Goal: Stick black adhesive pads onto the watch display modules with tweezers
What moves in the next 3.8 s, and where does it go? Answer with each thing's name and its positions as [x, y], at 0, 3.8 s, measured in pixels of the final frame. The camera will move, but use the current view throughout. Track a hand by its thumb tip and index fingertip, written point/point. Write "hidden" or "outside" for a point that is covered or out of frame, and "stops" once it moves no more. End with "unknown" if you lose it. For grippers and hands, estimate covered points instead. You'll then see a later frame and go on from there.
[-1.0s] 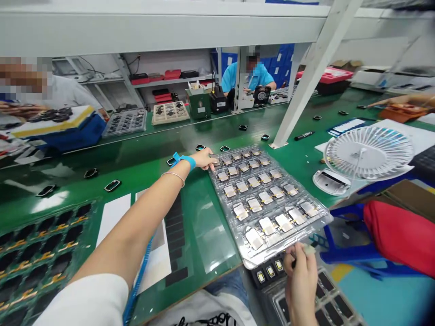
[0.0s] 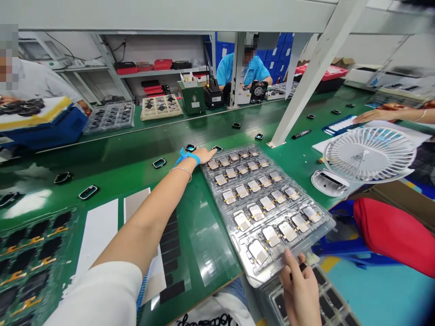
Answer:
clear plastic tray of silver-backed modules: [262, 204] [103, 158]
black tweezers with taped grip: [304, 264] [157, 136]
left hand: [214, 157]/[211, 154] [108, 177]/[108, 170]
right hand: [281, 248]/[294, 256] [153, 142]/[160, 141]

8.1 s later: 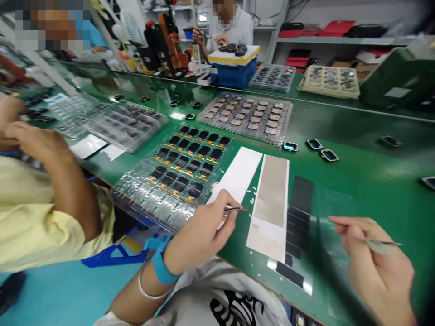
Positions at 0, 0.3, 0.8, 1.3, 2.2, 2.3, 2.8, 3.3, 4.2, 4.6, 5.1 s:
black tweezers with taped grip: hidden [295, 248] [275, 249] [297, 203] [296, 207] [297, 207] [295, 217] [292, 208] [321, 235] [306, 240] [303, 241]
watch display module with orange flex cable: [232, 209] [257, 212] [254, 216] [262, 228] [254, 214] [254, 214] [255, 213] [255, 213] [250, 253] [252, 247] [255, 239]
left hand: [234, 211]/[237, 210] [268, 211]/[267, 215] [264, 215]/[265, 219] [271, 229]/[270, 234] [259, 211]/[256, 213] [259, 212]/[257, 214] [259, 213]/[257, 213] [258, 210]/[253, 211] [253, 265]/[258, 270] [248, 262]/[254, 271] [248, 262]/[255, 269]

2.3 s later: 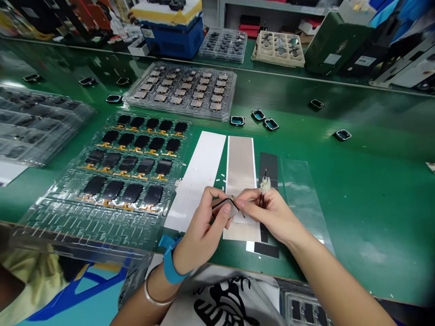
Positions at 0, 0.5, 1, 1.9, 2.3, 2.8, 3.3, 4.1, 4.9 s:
black tweezers with taped grip: [264, 188] [263, 198] [259, 190] [288, 210] [276, 216] [273, 217] [311, 233] [300, 237] [298, 235]
watch display module with orange flex cable: [224, 206] [224, 205] [224, 205] [226, 246] [227, 240] [228, 232] [229, 223] [237, 223] [236, 224]
left hand: [227, 203]/[227, 205] [228, 204]/[227, 204] [227, 201]/[222, 203] [231, 258]/[237, 261] [226, 255]/[234, 260] [226, 255]/[235, 258] [232, 221]/[233, 218] [233, 216]/[237, 215] [234, 215]/[238, 218]
right hand: [234, 203]/[235, 212] [233, 202]/[234, 208] [239, 195]/[230, 198] [269, 207]/[263, 211] [251, 216]/[253, 215] [250, 217]/[251, 217] [289, 225]/[295, 227] [274, 228]/[283, 230] [271, 227]/[279, 228]

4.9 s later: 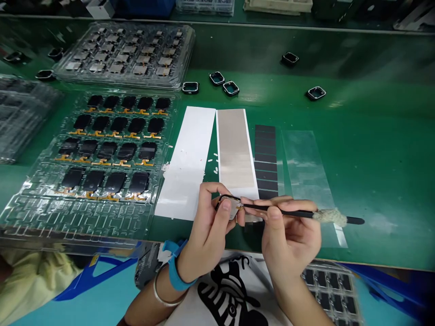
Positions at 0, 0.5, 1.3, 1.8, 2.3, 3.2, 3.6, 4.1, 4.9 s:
black tweezers with taped grip: [302, 214] [326, 228] [322, 218] [316, 216] [322, 219] [332, 222] [331, 220] [373, 234] [354, 246]
watch display module with orange flex cable: [229, 206] [231, 205] [229, 205] [137, 217] [111, 214] hidden hidden [256, 219] [247, 206]
left hand: [227, 196]/[231, 199] [235, 201]/[232, 198] [227, 201]/[227, 197] [129, 228]/[136, 224] [108, 220]/[106, 222] [263, 234]/[266, 233] [264, 232]/[265, 232] [260, 219]/[271, 214] [251, 206]/[268, 179]
right hand: [270, 207]/[279, 208] [283, 211]/[298, 214] [291, 207]/[299, 207] [285, 208]/[296, 209] unknown

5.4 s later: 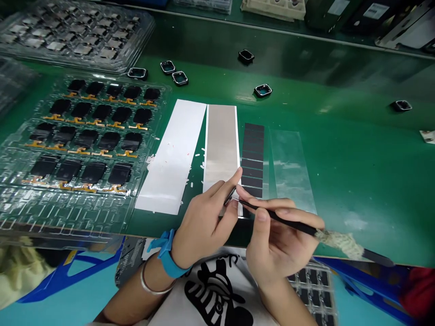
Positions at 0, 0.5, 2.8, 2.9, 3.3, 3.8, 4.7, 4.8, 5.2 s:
black tweezers with taped grip: [313, 232] [307, 229] hidden [273, 220] [323, 234] [222, 227] [209, 157] [201, 157] [238, 167]
watch display module with orange flex cable: [230, 197] [230, 195] [103, 211] stops
watch display module with orange flex cable: [94, 173] [94, 173] [92, 172] [94, 172] [156, 192] [194, 192] [159, 189] [148, 190] [187, 198]
left hand: [235, 200]/[248, 169] [234, 198]/[246, 168] [99, 173]/[90, 171] [96, 174]/[92, 174] [157, 197]/[165, 173] [200, 192]/[204, 189] [166, 185]/[167, 186] [150, 182]/[148, 184] [196, 195]/[194, 192]

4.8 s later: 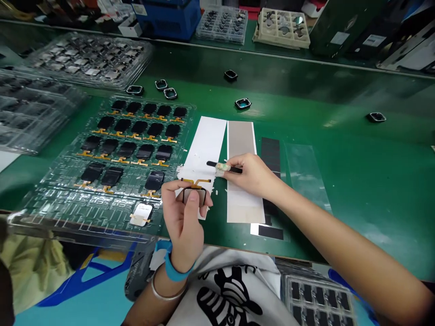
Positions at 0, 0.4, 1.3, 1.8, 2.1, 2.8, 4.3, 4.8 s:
black tweezers with taped grip: [226, 168] [270, 177] [270, 195] [271, 196] [269, 196] [326, 166] [326, 225] [314, 222]
watch display module with orange flex cable: [194, 195] [223, 203] [226, 201] [225, 201] [226, 201] [236, 215] [247, 204] [249, 205]
left hand: [194, 188]/[191, 190] [231, 201]/[228, 199] [229, 202]/[229, 199] [230, 201]/[230, 198] [231, 200]/[231, 199] [239, 216]/[242, 213] [247, 199]/[249, 196] [245, 199]/[250, 198]
right hand: [221, 173]/[225, 179] [234, 195]/[238, 203] [234, 197]/[234, 201] [234, 198]/[236, 203] [234, 197]/[234, 202] [303, 171]/[277, 189] [297, 213]/[305, 218] [288, 211]/[298, 215]

